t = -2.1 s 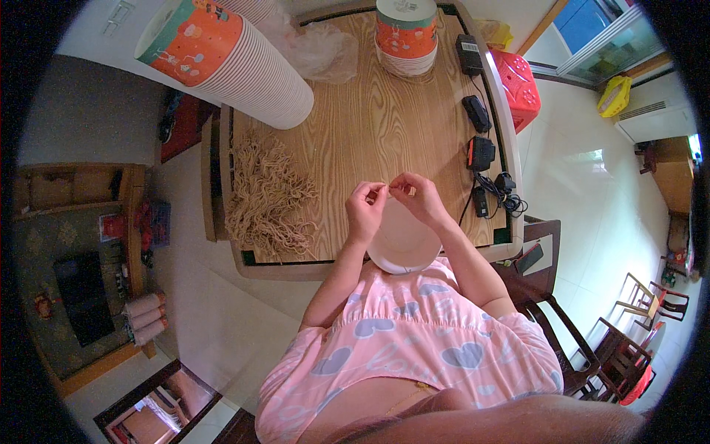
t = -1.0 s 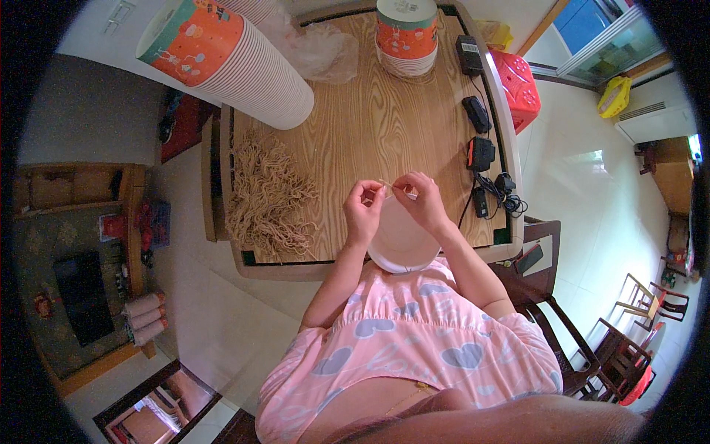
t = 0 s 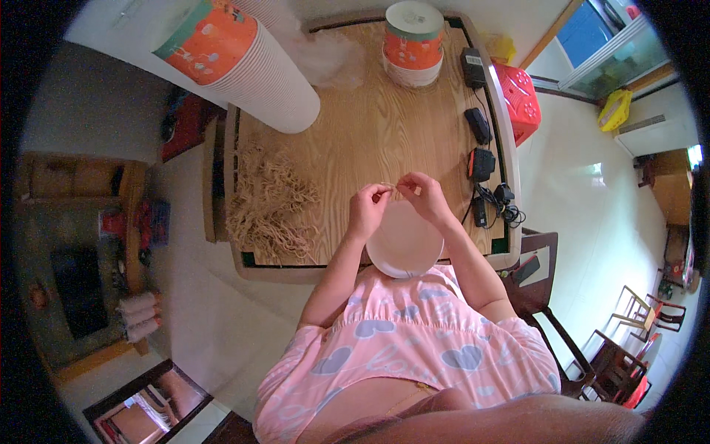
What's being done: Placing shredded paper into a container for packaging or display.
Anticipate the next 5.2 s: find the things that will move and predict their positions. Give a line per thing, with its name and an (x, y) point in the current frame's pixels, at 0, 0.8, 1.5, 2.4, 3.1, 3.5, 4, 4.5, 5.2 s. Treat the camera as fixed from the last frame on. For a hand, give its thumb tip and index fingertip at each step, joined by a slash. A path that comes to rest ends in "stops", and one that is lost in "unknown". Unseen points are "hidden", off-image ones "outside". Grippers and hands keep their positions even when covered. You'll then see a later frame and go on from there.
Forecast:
piece of brown twine: (394, 188) (395, 188) (406, 200) (400, 189) (395, 199) (400, 204) (397, 221) stops
left hand: (387, 192)/(388, 191) (388, 183)/(386, 184) (398, 197)/(398, 196) (398, 186)/(395, 184) (387, 190)/(384, 191) (397, 198)/(395, 196) (394, 211)/(392, 210) (391, 214)/(390, 212) (396, 211)/(397, 211)
right hand: (402, 189)/(402, 186) (401, 187)/(404, 187) (410, 205)/(413, 204) (401, 189)/(401, 195) (404, 203)/(404, 206) (406, 212)/(408, 208) (404, 227)/(404, 223) stops

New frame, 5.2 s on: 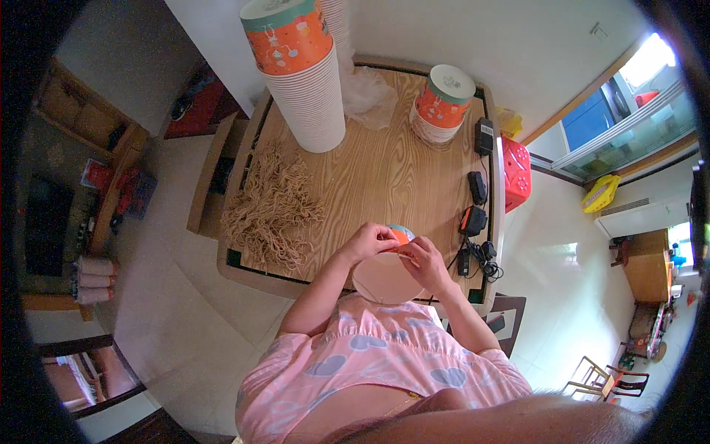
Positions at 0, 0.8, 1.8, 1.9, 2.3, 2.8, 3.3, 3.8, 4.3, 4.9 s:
orange and green paper bucket: (389, 269) (391, 267) (396, 228) (400, 225) (398, 232) (393, 221) (394, 265) (399, 221) (414, 201) (477, 64)
piece of brown twine: (397, 250) (399, 249) (404, 224) (401, 222) (398, 201) (394, 209) (384, 229) hidden hidden hidden
left hand: (396, 244)/(396, 244) (396, 240)/(393, 239) (397, 230)/(404, 221) (397, 229)/(403, 218) (338, 226)/(334, 218) (337, 228)/(336, 223) (368, 234)/(363, 223) (366, 231)/(368, 225) (374, 212)/(376, 195) (368, 206)/(363, 192)
right hand: (405, 260)/(402, 250) (407, 257)/(405, 248) (405, 236)/(408, 214) (403, 234)/(401, 224) (412, 214)/(406, 219) (407, 219)/(403, 224) (403, 228)/(397, 233) (425, 215)/(420, 212) (449, 190)/(446, 176) (508, 83)/(511, 74)

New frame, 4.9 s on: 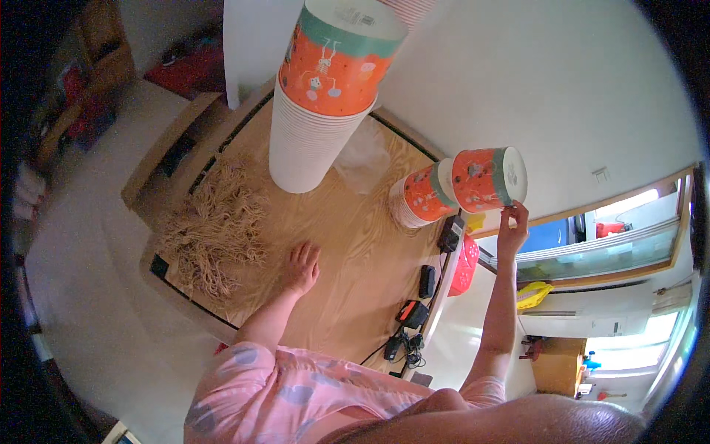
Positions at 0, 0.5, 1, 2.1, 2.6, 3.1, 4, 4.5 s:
orange and green paper bucket: (488, 180) (463, 180) (448, 186) (442, 188) stops
left hand: (316, 266)/(316, 249) (314, 267)/(315, 251) (315, 267)/(315, 250) (316, 266)/(316, 249) (316, 267)/(316, 249) (315, 266)/(315, 249) (318, 263)/(319, 248) (283, 72)/(281, 70)
right hand: (507, 210)/(514, 203) (485, 204)/(491, 195) (466, 209)/(471, 200) (456, 207)/(462, 197) (454, 208)/(460, 198) (451, 213)/(459, 198) (450, 208)/(455, 192) (384, 112)/(380, 109)

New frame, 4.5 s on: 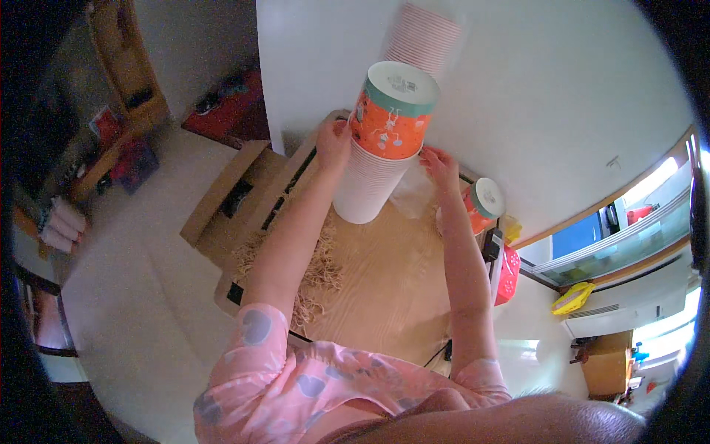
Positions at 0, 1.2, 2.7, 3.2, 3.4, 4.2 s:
orange and green paper bucket: (394, 110) (378, 274) (401, 299) stops
left hand: (348, 125)/(345, 123) (318, 199)/(317, 194) (390, 342)/(386, 340) (406, 345)/(410, 320) (416, 339)/(415, 318) (402, 330)/(403, 328)
right hand: (429, 150)/(425, 148) (443, 261)/(439, 253) (411, 328)/(404, 327) (412, 331)/(408, 328) (411, 333)/(407, 331) (413, 334)/(414, 326)

